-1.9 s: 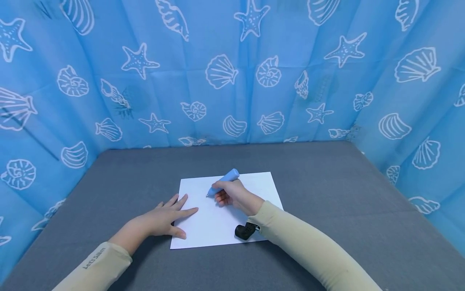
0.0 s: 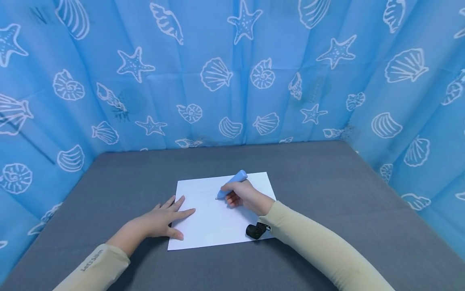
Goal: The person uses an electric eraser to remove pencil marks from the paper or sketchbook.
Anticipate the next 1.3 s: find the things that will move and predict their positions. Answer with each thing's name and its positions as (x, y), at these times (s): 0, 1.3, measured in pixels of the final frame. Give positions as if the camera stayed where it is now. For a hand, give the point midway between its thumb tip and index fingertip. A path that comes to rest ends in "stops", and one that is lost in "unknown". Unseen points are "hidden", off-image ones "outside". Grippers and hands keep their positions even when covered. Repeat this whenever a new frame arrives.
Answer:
blue electric eraser: (232, 184) (300, 181)
right hand: (229, 190) (308, 176)

